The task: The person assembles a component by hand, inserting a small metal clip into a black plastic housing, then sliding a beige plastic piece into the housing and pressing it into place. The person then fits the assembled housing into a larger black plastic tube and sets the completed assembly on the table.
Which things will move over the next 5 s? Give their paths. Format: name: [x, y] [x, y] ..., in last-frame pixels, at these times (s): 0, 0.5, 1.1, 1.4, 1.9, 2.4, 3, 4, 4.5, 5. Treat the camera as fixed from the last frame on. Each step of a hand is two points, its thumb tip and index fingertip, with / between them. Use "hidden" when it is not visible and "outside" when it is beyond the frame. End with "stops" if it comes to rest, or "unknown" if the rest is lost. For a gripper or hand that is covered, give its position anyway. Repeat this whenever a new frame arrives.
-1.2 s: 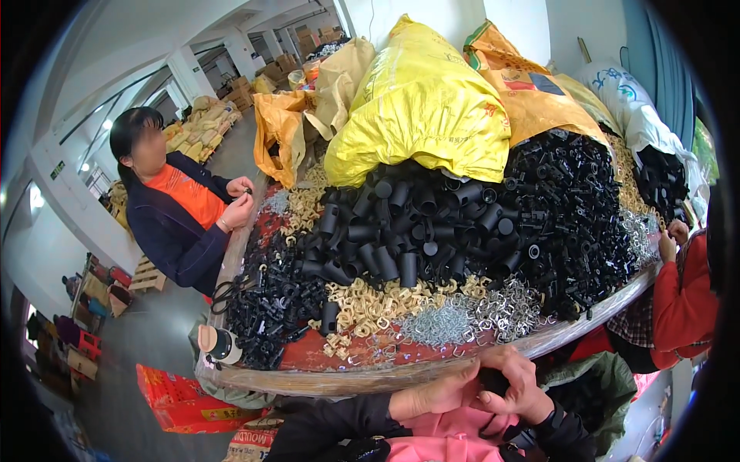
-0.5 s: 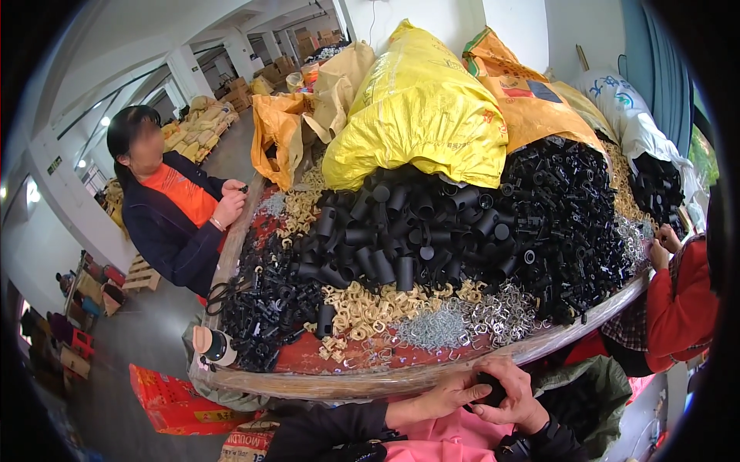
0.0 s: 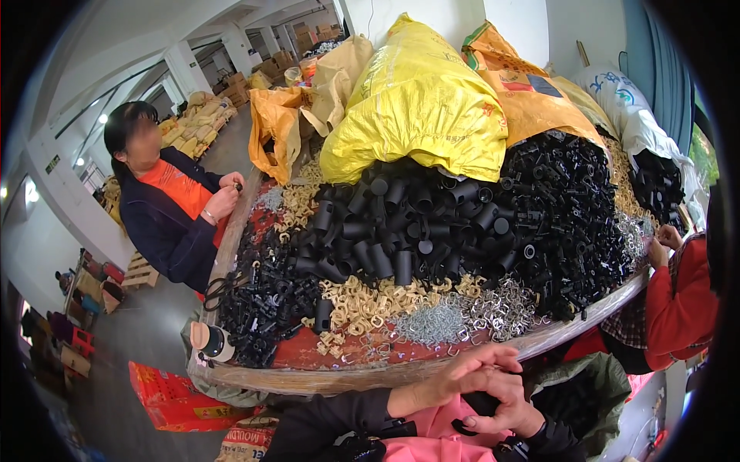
black plastic tube assembly: [482, 401] [512, 377] hidden hidden hidden hidden hidden hidden hidden hidden
black plastic housing: hidden hidden hidden hidden hidden [309, 331] [309, 331] [304, 329] [309, 325] [460, 357]
small metal clip: hidden hidden hidden hidden hidden hidden [432, 352] [448, 364] [452, 359] hidden
left hand: [480, 370]/[512, 351] [474, 370]/[485, 318] [329, 315]/[322, 293] [324, 329]/[311, 304] [313, 339]/[307, 327] [351, 341]/[350, 338] [419, 350]/[420, 346] [308, 329]/[301, 318] [309, 328]/[309, 311] [452, 339]/[460, 346]
right hand: [465, 416]/[468, 388] [506, 396]/[502, 371] [562, 375]/[570, 358] [502, 355]/[505, 340] [479, 336]/[478, 330] [478, 331]/[480, 328] [443, 359]/[445, 355] [451, 368]/[455, 370] [456, 363]/[458, 362] [461, 372]/[463, 369]

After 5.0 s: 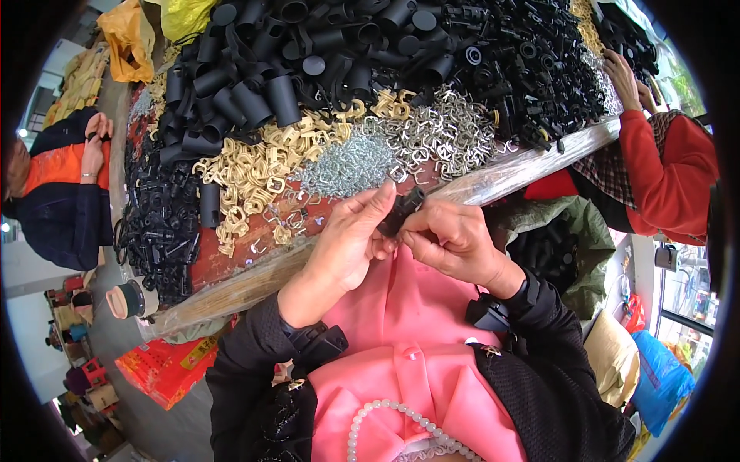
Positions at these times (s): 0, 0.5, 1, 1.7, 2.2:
black plastic housing: [401, 211] [352, 176] [342, 192] [370, 210] [359, 205]
left hand: [382, 186]/[397, 195] [329, 175]/[349, 178] [320, 199]/[335, 190] [347, 217]/[361, 204] [337, 213]/[349, 200]
right hand: [409, 236]/[411, 231] [450, 181]/[447, 174] [444, 176]/[442, 167] [445, 166]/[445, 161] [410, 187]/[410, 182]

